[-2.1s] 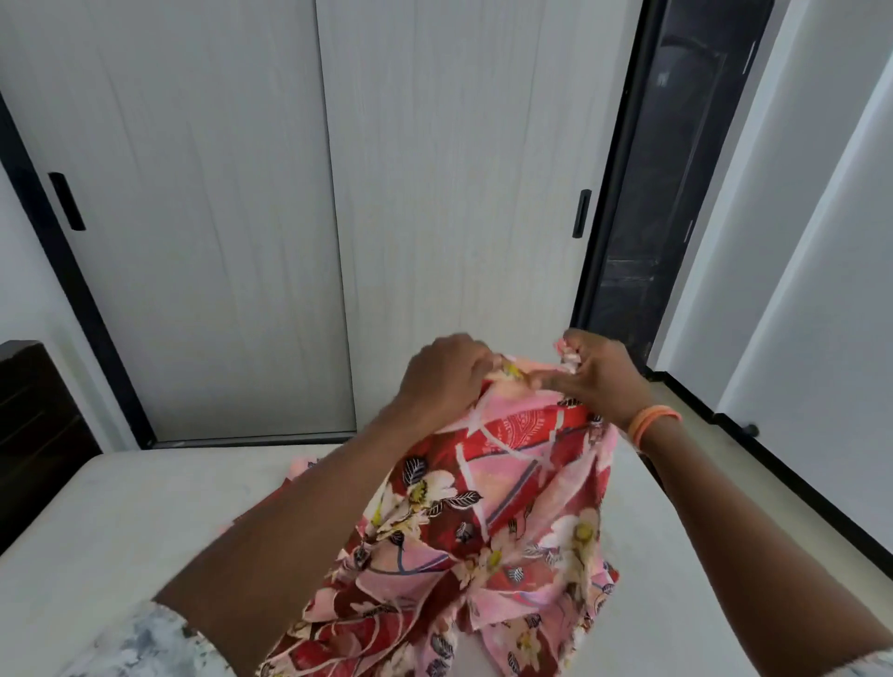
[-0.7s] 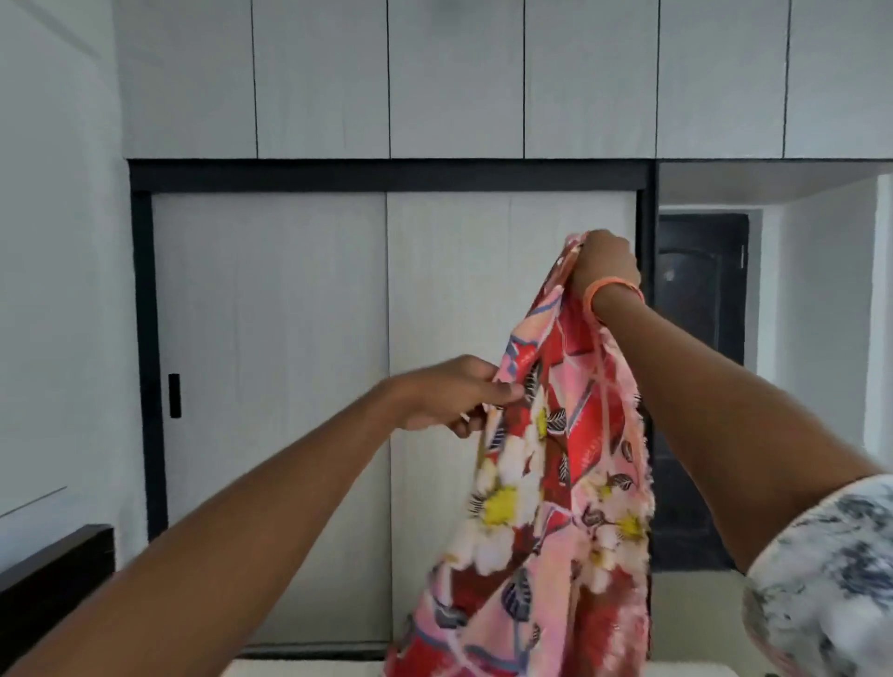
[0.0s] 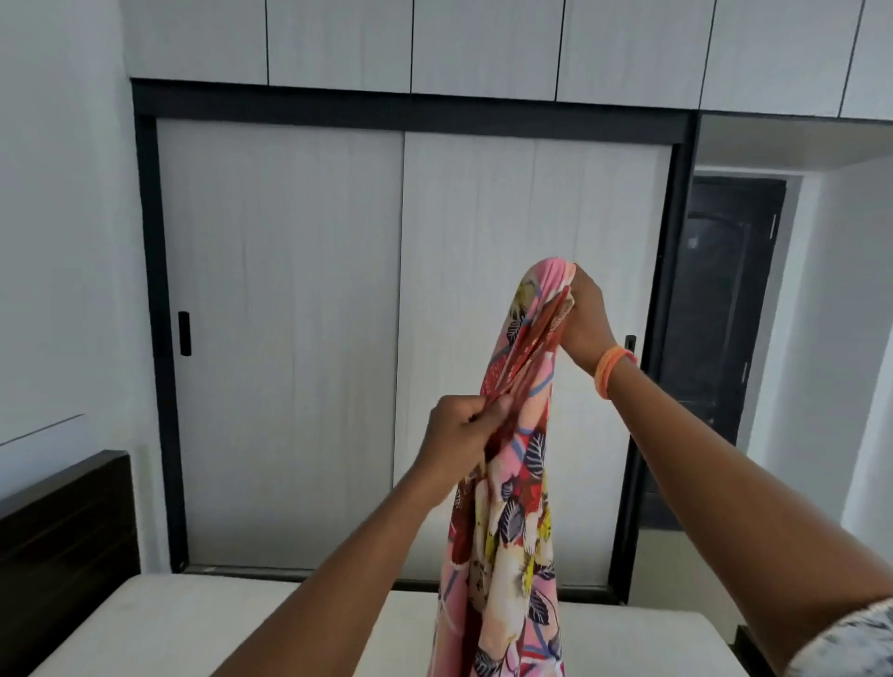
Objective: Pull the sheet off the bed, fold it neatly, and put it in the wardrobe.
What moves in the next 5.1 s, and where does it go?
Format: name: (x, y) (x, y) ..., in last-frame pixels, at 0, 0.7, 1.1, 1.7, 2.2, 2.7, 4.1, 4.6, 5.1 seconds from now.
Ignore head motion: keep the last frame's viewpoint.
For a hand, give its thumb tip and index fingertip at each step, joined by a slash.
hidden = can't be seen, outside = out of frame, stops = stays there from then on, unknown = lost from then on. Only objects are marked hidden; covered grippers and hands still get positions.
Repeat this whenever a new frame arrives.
pink and red floral sheet: (508, 489) (492, 560) (499, 575) (508, 580) (510, 583) (507, 583) (471, 583) (463, 584) (457, 630)
left hand: (505, 397)/(500, 432) (415, 441)/(419, 441) (446, 482)/(452, 459) (488, 441)/(479, 418) (478, 419)/(468, 415) (502, 422)/(494, 435) (412, 470)/(398, 484) (378, 445)/(381, 457) (440, 449)/(443, 455)
right hand: (544, 296)/(537, 292) (528, 375)/(533, 374) (532, 372)/(541, 372) (525, 369)/(535, 371) (524, 369)/(534, 369) (524, 369)/(532, 368) (529, 315)/(551, 352) (530, 333)/(548, 373) (448, 404)/(436, 406)

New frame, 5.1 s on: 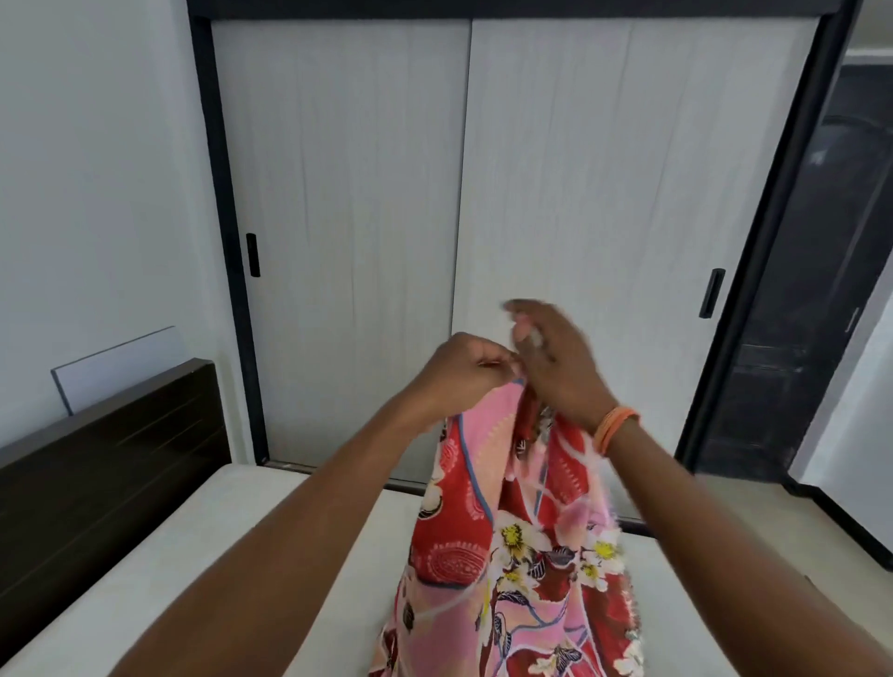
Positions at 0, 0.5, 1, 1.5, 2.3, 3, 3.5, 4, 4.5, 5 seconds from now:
pink and red floral sheet: (516, 544) (524, 541) (530, 538) (525, 546) (536, 583) (570, 618) (573, 601) (569, 592) (552, 597) (555, 600)
left hand: (506, 371)/(509, 378) (499, 359)/(505, 367) (497, 362)/(525, 369) (526, 364)/(518, 365) (578, 499)/(551, 495) (579, 480)/(564, 469) (587, 444)/(579, 433) (560, 442)/(558, 427) (551, 472)/(551, 467) (576, 513)/(559, 512)
right hand: (518, 323)/(503, 326) (525, 297)/(558, 345) (533, 292)/(571, 337) (517, 289)/(545, 340) (564, 273)/(590, 325) (596, 260)/(617, 318) (600, 256)/(599, 322) (606, 253)/(629, 311) (594, 272)/(622, 325) (597, 249)/(626, 305)

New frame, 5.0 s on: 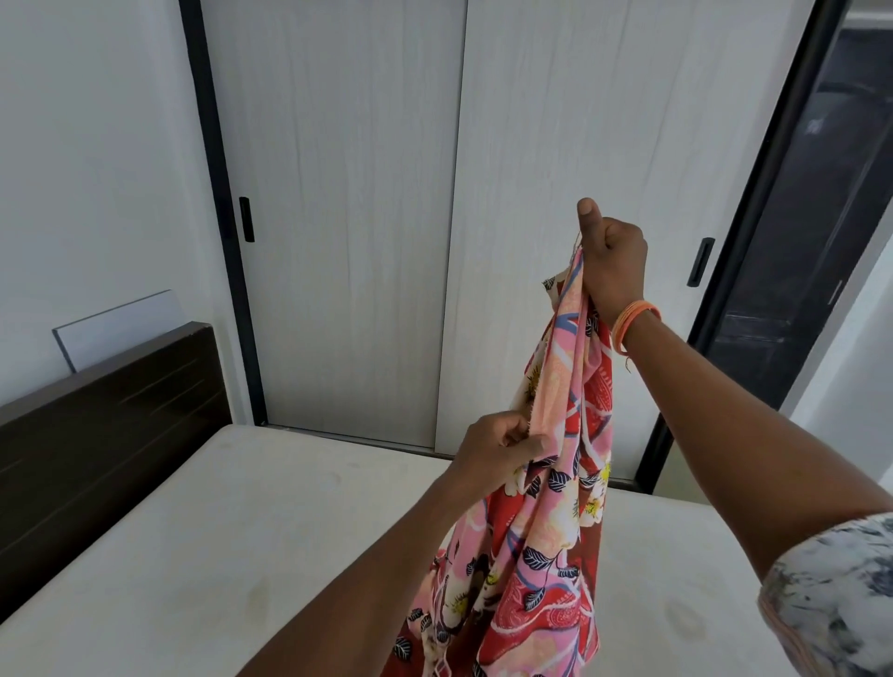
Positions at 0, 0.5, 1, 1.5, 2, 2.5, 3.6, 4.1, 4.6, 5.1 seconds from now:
pink and red floral sheet: (533, 514) (512, 492) (496, 481) (488, 478) (473, 509) (478, 499) (490, 501) (490, 516) (486, 529) (483, 531)
left hand: (554, 444)/(540, 446) (424, 349)/(425, 374) (389, 326)/(392, 327) (355, 333)/(378, 332) (483, 306)/(494, 312) (446, 328)/(442, 320) (286, 521)/(282, 518) (272, 606)/(271, 599) (297, 613)/(286, 581) (492, 381)/(479, 381)
right hand: (581, 202)/(606, 256) (582, 251)/(605, 300) (607, 258)/(611, 310) (611, 271)/(598, 309) (473, 267)/(444, 282) (454, 275)/(497, 307) (571, 214)/(589, 269) (545, 225)/(566, 277) (532, 234)/(554, 287) (500, 226)/(525, 276)

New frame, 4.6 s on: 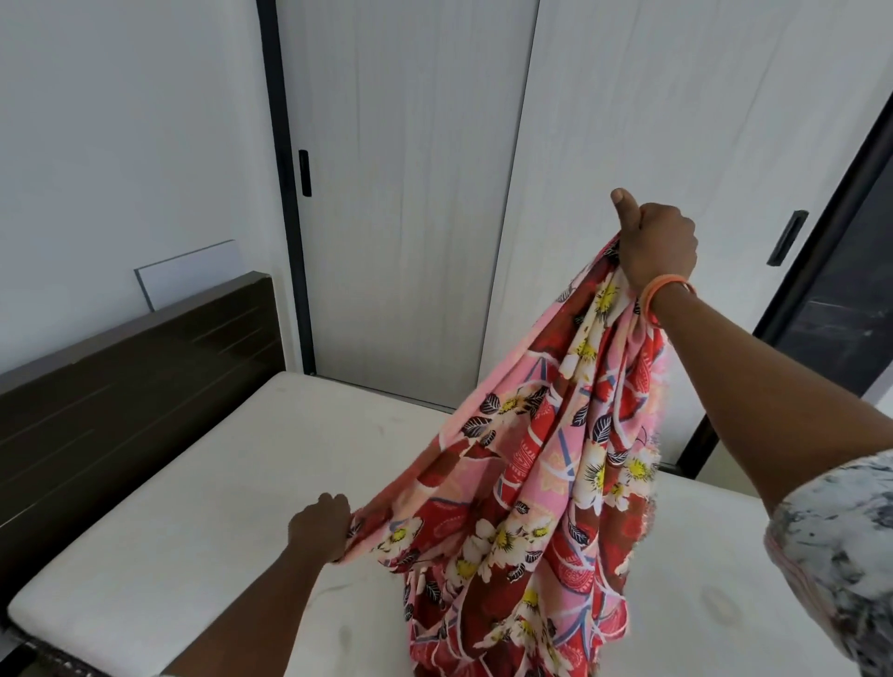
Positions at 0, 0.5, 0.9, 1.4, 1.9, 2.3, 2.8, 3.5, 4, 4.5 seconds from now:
pink and red floral sheet: (537, 489) (538, 489) (546, 472) (543, 463) (526, 456) (516, 464) (506, 495) (490, 590) (495, 592) (498, 607)
left hand: (349, 543)/(339, 514) (558, 343)/(542, 343) (535, 330)/(544, 336) (534, 317)/(528, 335) (474, 326)/(463, 322) (351, 371)/(350, 370) (380, 401)/(380, 414) (465, 445)/(470, 455) (477, 464)/(484, 469) (477, 467)/(476, 469)
right hand: (618, 188)/(636, 247) (585, 176)/(607, 233) (613, 166)/(636, 226) (602, 162)/(619, 221) (592, 196)/(619, 249) (638, 222)/(646, 279) (585, 284)/(595, 301) (467, 488)/(474, 463) (515, 472)/(503, 469) (479, 478)/(473, 477)

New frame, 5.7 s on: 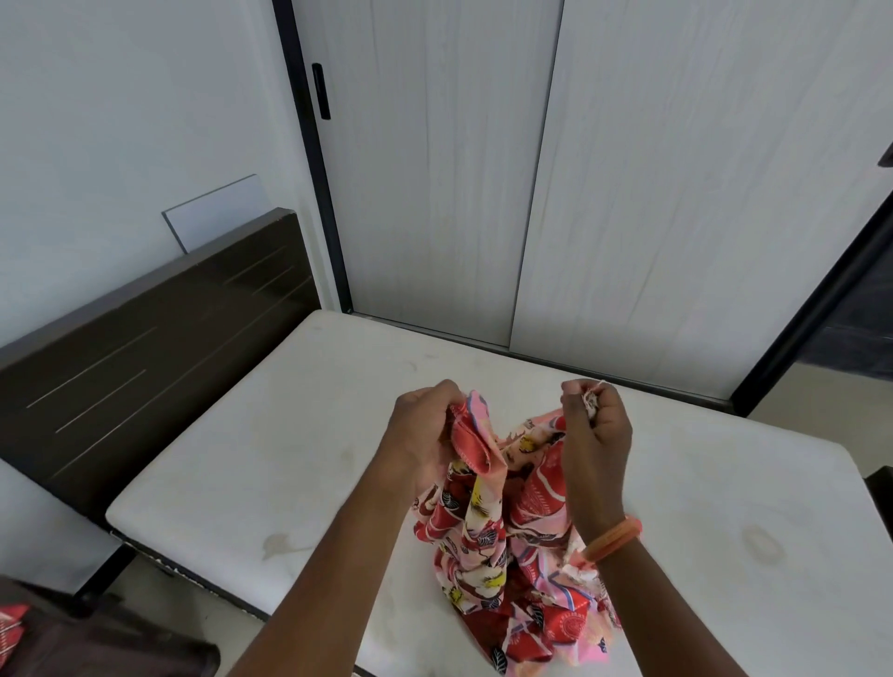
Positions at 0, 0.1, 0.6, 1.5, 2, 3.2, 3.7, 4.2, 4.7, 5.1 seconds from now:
pink and red floral sheet: (513, 544) (515, 543) (510, 536) (509, 522) (517, 535) (613, 506) (640, 482) (652, 452) (658, 482) (635, 430)
left hand: (465, 402)/(473, 409) (476, 395)/(483, 401) (476, 375)/(476, 375) (491, 379)/(500, 380) (530, 368)/(536, 364) (739, 359)/(708, 352) (739, 328)/(746, 317) (651, 386)/(658, 385) (591, 489)/(585, 471) (547, 284)/(547, 283)
right hand: (573, 385)/(565, 399) (553, 386)/(543, 399) (511, 429)/(523, 434) (552, 370)/(541, 391) (501, 391)/(551, 369) (757, 309)/(718, 327) outside/(886, 239) outside outside outside

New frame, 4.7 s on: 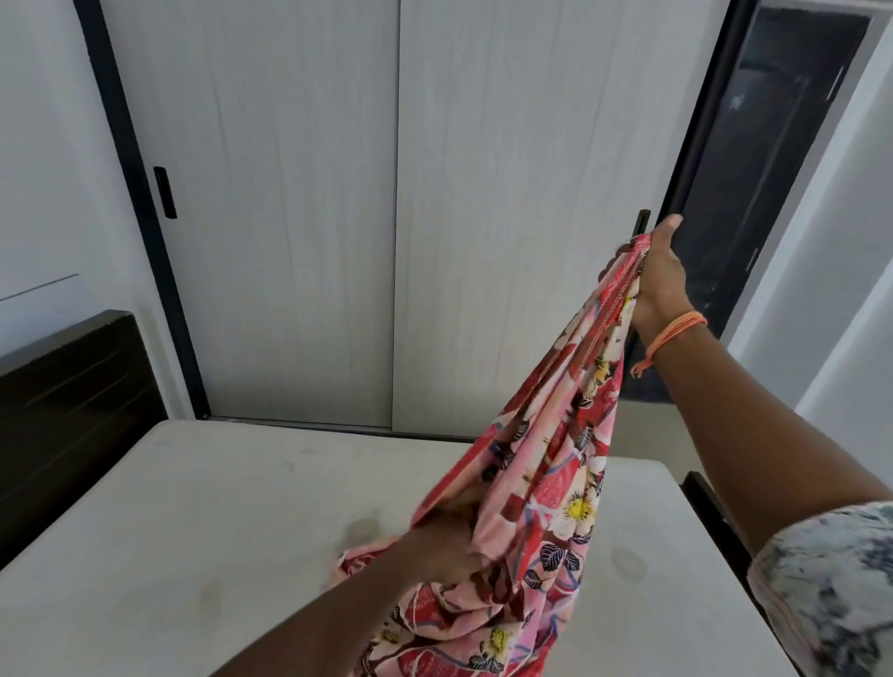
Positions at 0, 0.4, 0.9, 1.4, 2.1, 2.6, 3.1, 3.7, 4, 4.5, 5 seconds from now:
pink and red floral sheet: (523, 523) (499, 481) (511, 403) (505, 402) (494, 239) (434, 131) (398, 98) (365, 129) (364, 147) (359, 142) (321, 313)
left hand: (475, 548)/(468, 533) (408, 366)/(408, 365) (346, 244)/(339, 248) (293, 294)/(299, 291) outside outside outside outside outside outside outside
right hand: (677, 214)/(624, 251) (691, 249)/(652, 276) (738, 181)/(685, 232) (660, 250)/(651, 241) (724, 42)/(734, 51) outside outside outside outside outside (617, 206)/(591, 182)

